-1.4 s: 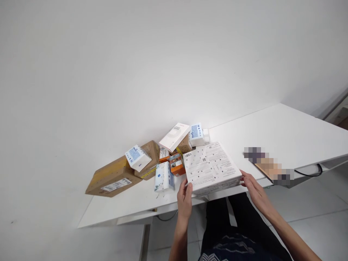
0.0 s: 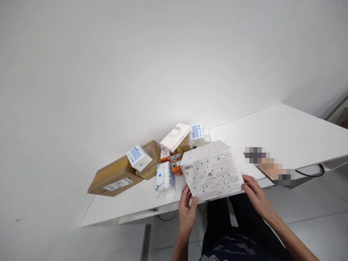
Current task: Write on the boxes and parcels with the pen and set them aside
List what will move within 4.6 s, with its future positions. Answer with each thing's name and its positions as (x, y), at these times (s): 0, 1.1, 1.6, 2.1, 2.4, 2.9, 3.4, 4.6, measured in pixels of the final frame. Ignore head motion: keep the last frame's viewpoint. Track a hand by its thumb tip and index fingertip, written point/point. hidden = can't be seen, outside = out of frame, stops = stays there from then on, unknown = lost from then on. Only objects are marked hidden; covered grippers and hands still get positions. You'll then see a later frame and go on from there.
large white patterned box with avocado picture: (212, 172) (211, 168) (217, 165) (218, 166) (219, 166) (218, 166) (219, 167) (235, 156)
black pen: hidden hidden (289, 136) (232, 144) (231, 147) (230, 148) (235, 145) hidden
smartphone with tan picture on its case: (268, 166) (268, 166) (268, 166) (268, 166) (268, 166) (268, 166) (268, 166) (262, 161)
left hand: (195, 196)/(190, 184) (198, 188)/(195, 178) (208, 183)/(208, 177) (214, 166)/(213, 172) (215, 167)/(213, 172) (215, 167)/(213, 172) (214, 166)/(213, 172) (219, 167)/(217, 176)
right hand: (243, 183)/(237, 175) (235, 162)/(235, 163) (262, 139)/(263, 140) (218, 145)/(221, 148) (218, 148)/(221, 152) (219, 149)/(221, 152) (220, 145)/(222, 149) (257, 165)/(263, 157)

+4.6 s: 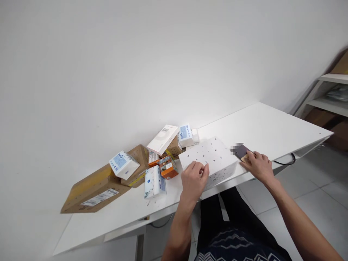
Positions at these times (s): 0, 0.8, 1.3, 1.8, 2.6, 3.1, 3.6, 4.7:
smartphone with tan picture on its case: (246, 157) (236, 167) (223, 181) (206, 176) (205, 173) (207, 171) (208, 170) (215, 165)

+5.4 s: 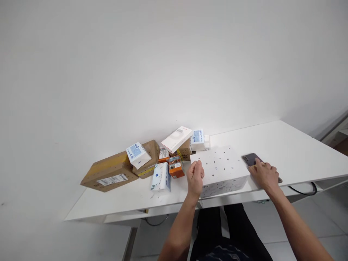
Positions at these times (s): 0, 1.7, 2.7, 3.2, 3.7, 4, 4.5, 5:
large white patterned box with avocado picture: (220, 170) (234, 130) stops
flat white power bank box: (177, 139) (177, 139) (215, 174) (221, 189) (216, 183) (214, 184) (208, 186) (213, 181)
left hand: (199, 161)/(199, 174) (225, 147)/(217, 137) (201, 193)/(195, 166) (202, 199)/(197, 183) (198, 191)/(192, 176) (197, 192)/(191, 176) (192, 178)/(191, 177) (198, 181)/(191, 171)

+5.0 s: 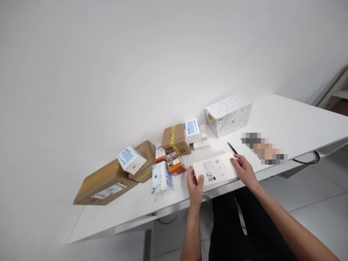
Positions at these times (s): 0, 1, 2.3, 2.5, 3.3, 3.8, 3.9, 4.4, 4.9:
black pen: (233, 149) (233, 149) (233, 149) (235, 149) (230, 157) (218, 162) (217, 160) stops
flat white power bank box: (215, 171) (218, 168) (218, 169) (218, 169) (220, 168) (219, 169) (218, 168) (218, 165) (218, 164)
left hand: (200, 174)/(191, 165) (222, 183)/(197, 160) (200, 175)/(195, 168) (214, 177)/(214, 169) (226, 179)/(223, 176) (220, 180)/(214, 172) (220, 178)/(215, 171) (221, 176)/(214, 168) (221, 176)/(213, 167)
right hand: (231, 158)/(231, 157) (231, 160)/(226, 158) (239, 154)/(239, 153) (235, 153)/(238, 153) (229, 160)/(228, 153) (212, 160)/(210, 161) (209, 161)/(209, 161) (207, 160)/(207, 161) (208, 161)/(209, 163)

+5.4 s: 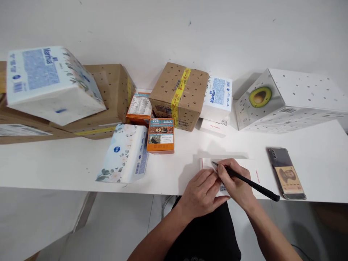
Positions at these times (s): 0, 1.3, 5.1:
black pen: (246, 181) (224, 143) (224, 143)
smartphone with tan picture on its case: (286, 173) (286, 173) (262, 240)
flat white power bank box: (230, 176) (235, 180) (211, 170)
left hand: (231, 198)/(225, 179) (230, 201)/(225, 188) (228, 199)/(225, 188)
right hand: (218, 166)/(219, 169) (263, 150)/(261, 145) (311, 258)/(262, 225)

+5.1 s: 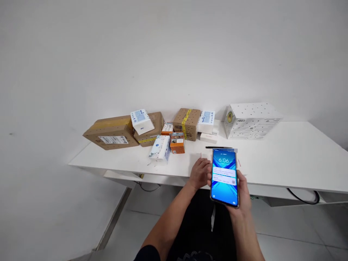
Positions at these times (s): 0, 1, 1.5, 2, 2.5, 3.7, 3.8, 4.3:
smartphone with tan picture on its case: (225, 177) (258, 163) stops
flat white power bank box: (208, 161) (223, 163) (227, 156) (253, 108) (256, 105) stops
small orange carton with colorful panels: (177, 143) (177, 143) (177, 143) (177, 143) (180, 144) (209, 158) (208, 156) (215, 158)
left hand: (215, 172)/(214, 167) (205, 163)/(201, 160) (198, 155)/(198, 150) (181, 154)/(176, 146) (187, 150)/(182, 143) (215, 167)/(205, 150) (212, 164)/(202, 149) (210, 161)/(207, 157)
right hand: (236, 169)/(219, 164) (240, 164)/(242, 169) (246, 162)/(249, 158) (279, 109)/(284, 112) (230, 161)/(229, 163) (227, 159)/(219, 159) (228, 160)/(220, 158) (228, 162)/(226, 154)

